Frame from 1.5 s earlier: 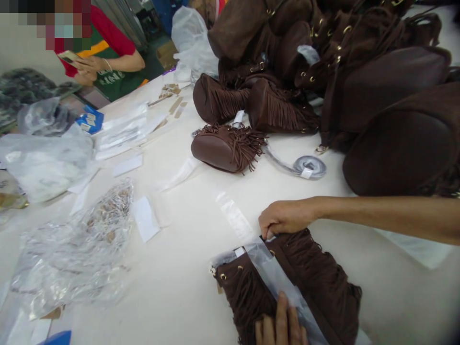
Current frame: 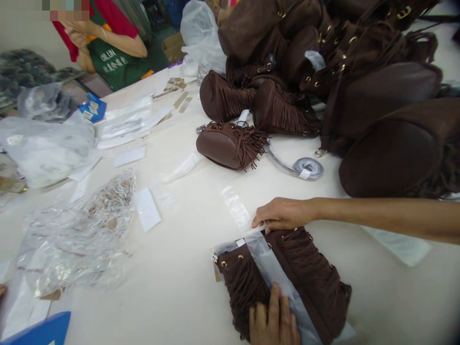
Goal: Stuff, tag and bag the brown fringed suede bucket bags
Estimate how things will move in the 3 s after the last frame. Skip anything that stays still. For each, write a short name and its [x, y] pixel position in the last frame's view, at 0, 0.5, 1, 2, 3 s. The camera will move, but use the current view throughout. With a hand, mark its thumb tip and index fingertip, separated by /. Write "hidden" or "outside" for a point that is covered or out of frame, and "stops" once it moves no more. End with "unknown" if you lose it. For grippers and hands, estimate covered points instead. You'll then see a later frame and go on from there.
brown fringed bag with white wrapping band: [282, 285] [280, 284] [281, 285] [274, 285] [279, 302]
left hand: [284, 310]/[284, 298] [285, 313]/[285, 299] [283, 313]/[285, 299] [289, 318]/[288, 298] [298, 330]/[290, 307]
right hand: [267, 231]/[256, 229] [266, 233]/[267, 237] [270, 230]/[269, 235] [301, 314]/[293, 295] [302, 320]/[297, 306]

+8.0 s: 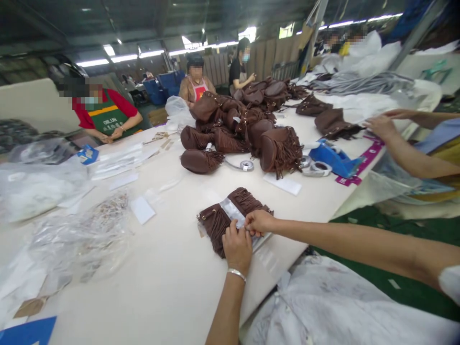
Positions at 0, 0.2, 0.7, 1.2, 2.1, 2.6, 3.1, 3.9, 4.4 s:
brown fringed bag with white wrapping band: [234, 218] [234, 218] [232, 219] [237, 221] [242, 219] [242, 223] [244, 220] [240, 218] [236, 210]
left hand: [247, 233]/[245, 232] [245, 234]/[244, 232] [241, 231]/[244, 231] [243, 229]/[240, 222] [236, 226]/[238, 226] [258, 260]/[260, 264] [251, 245]/[257, 247] [248, 234]/[253, 240] [240, 226]/[233, 225]

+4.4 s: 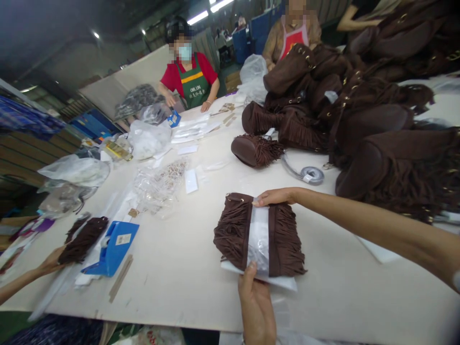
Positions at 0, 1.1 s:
brown fringed bag with white wrapping band: [259, 237] [242, 238]
left hand: [252, 262]/[248, 253] [209, 248]/[217, 237]

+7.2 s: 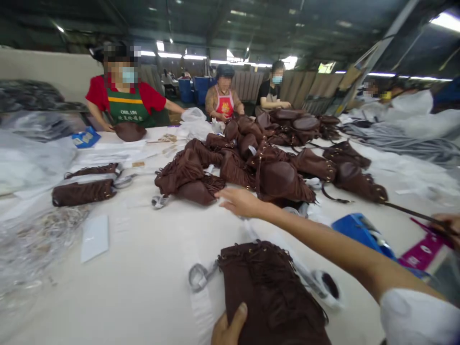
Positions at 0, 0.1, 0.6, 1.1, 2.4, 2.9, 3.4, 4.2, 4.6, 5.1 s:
brown fringed bucket bag with coiled straps: hidden [270, 298] [287, 307] [283, 299] [293, 308] [291, 316] [287, 298] [288, 312] [284, 298] [289, 305]
right hand: [223, 205]/[217, 196] [240, 234]/[231, 221] [313, 310]/[309, 297] [315, 311]/[310, 305] outside/[329, 332] [354, 343]/[328, 320] [320, 284]/[311, 281] [317, 282]/[301, 278] [314, 275]/[309, 276] [321, 294]/[317, 298]

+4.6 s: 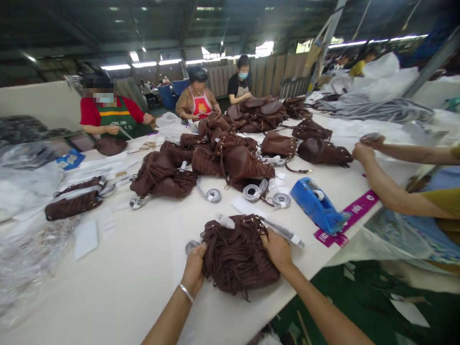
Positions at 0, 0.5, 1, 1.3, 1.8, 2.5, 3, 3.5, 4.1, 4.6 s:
left hand: [208, 241]/[213, 248] [216, 260]/[216, 256] [209, 253]/[213, 253] [204, 247]/[213, 243] [226, 255]/[229, 252] [218, 256]/[219, 243] [217, 256]/[214, 248] [234, 275]/[227, 260] [225, 267]/[236, 261] [216, 268]/[225, 256]
right hand: [264, 233]/[264, 236] [264, 244]/[267, 250] [262, 249]/[268, 237] [242, 259]/[243, 252] [241, 229]/[245, 227] [250, 248]/[240, 248] [252, 264]/[240, 258] [258, 260]/[242, 255] [257, 272]/[240, 266] [261, 280]/[240, 272]

